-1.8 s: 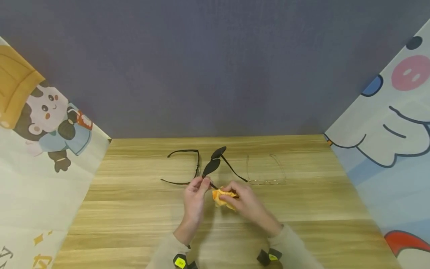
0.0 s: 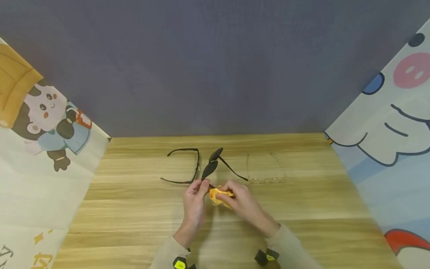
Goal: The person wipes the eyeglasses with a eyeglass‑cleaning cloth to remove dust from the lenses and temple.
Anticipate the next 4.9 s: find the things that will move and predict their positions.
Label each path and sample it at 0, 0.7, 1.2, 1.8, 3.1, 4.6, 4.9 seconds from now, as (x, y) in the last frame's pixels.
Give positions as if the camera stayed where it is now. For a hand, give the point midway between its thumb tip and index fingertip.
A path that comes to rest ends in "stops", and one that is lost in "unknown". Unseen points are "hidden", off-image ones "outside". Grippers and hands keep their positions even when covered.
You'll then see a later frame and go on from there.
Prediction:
black sunglasses: (214, 162) (204, 157) (212, 162) (230, 173) (229, 173) (234, 176) (237, 178)
yellow cleaning cloth: (219, 197) (228, 198) (247, 169) (248, 170) (244, 174) (247, 176) (250, 169)
left hand: (210, 182) (198, 177) (204, 183) (218, 196) (222, 199) (226, 201) (229, 203)
right hand: (220, 198) (229, 199) (250, 166) (242, 163) (245, 171) (247, 173) (249, 166)

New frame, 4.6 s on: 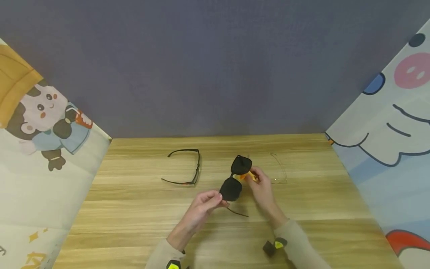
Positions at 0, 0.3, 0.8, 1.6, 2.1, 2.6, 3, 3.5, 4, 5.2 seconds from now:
black sunglasses: (234, 176) (237, 178) (234, 176) (238, 179) (231, 176) (232, 175) (233, 170) (235, 165) stops
yellow cleaning cloth: (248, 176) (250, 170) (246, 178) (250, 169) (245, 180) (249, 179) (256, 180) (261, 181) (264, 181) (268, 180)
left hand: (226, 201) (229, 203) (225, 203) (232, 207) (222, 205) (224, 203) (226, 196) (231, 188) (232, 185) (249, 178)
right hand: (247, 173) (250, 166) (247, 175) (249, 165) (246, 177) (251, 179) (258, 179) (264, 179) (266, 179) (270, 179)

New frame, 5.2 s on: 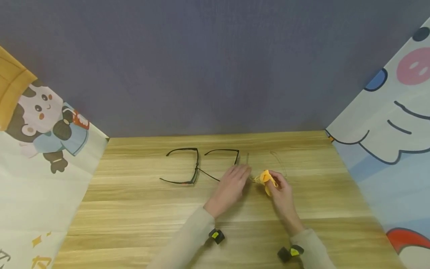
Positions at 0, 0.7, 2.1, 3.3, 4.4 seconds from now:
thin wire-frame eyeglasses: (268, 178) (267, 177) (262, 178) (242, 171) (240, 171)
yellow cleaning cloth: (267, 179) (269, 180) (263, 178) (247, 176) (233, 181)
left hand: (248, 178) (252, 180) (255, 185) (231, 189) (230, 190)
right hand: (269, 178) (271, 178) (267, 178) (249, 179) (237, 182)

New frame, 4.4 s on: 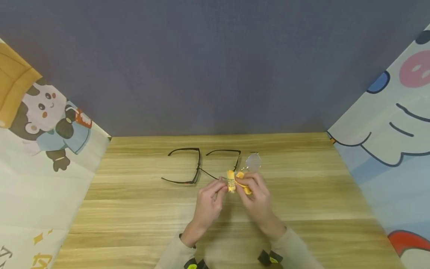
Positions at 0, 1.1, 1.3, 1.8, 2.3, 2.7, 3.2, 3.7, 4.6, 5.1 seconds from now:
thin wire-frame eyeglasses: (243, 171) (241, 172) (242, 173) (242, 173) (244, 176) (244, 178) stops
yellow cleaning cloth: (236, 182) (233, 182) (234, 183) (253, 171) (254, 166) (261, 160) (249, 171) (261, 161) (261, 163) (252, 171)
left hand: (232, 190) (232, 190) (232, 191) (230, 191) (232, 196) stops
right hand: (239, 182) (235, 184) (236, 184) (256, 172) (259, 167) (265, 162) (252, 173) (265, 164) (265, 166) (256, 172)

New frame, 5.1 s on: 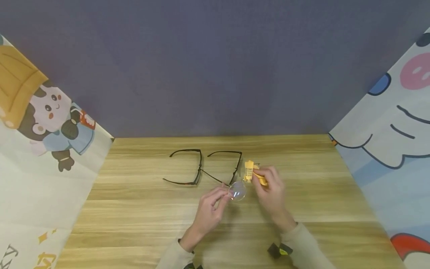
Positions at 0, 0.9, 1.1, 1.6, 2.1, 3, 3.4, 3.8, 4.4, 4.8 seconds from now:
thin wire-frame eyeglasses: (245, 181) (244, 180) (245, 179) (249, 185) (251, 188) (250, 187) (250, 185) (249, 187) stops
yellow cleaning cloth: (252, 172) (262, 166) (262, 167) (250, 176) (239, 187) (236, 185) stops
right hand: (256, 173) (266, 169) (266, 169) (253, 175) (240, 186) (239, 187) stops

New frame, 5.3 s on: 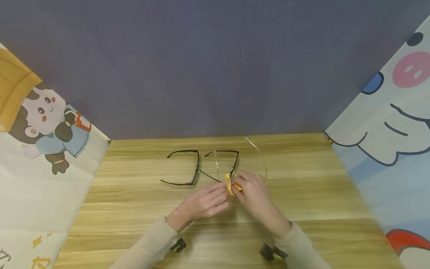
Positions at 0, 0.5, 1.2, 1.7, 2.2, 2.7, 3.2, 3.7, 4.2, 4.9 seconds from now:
yellow cleaning cloth: (231, 186) (233, 185) (235, 179) (249, 176) (252, 177) (249, 177) (254, 178) (248, 179) (250, 180) (247, 180)
right hand: (235, 188) (236, 189) (240, 178) (252, 177) (257, 179) (253, 180) (257, 180) (253, 182) stops

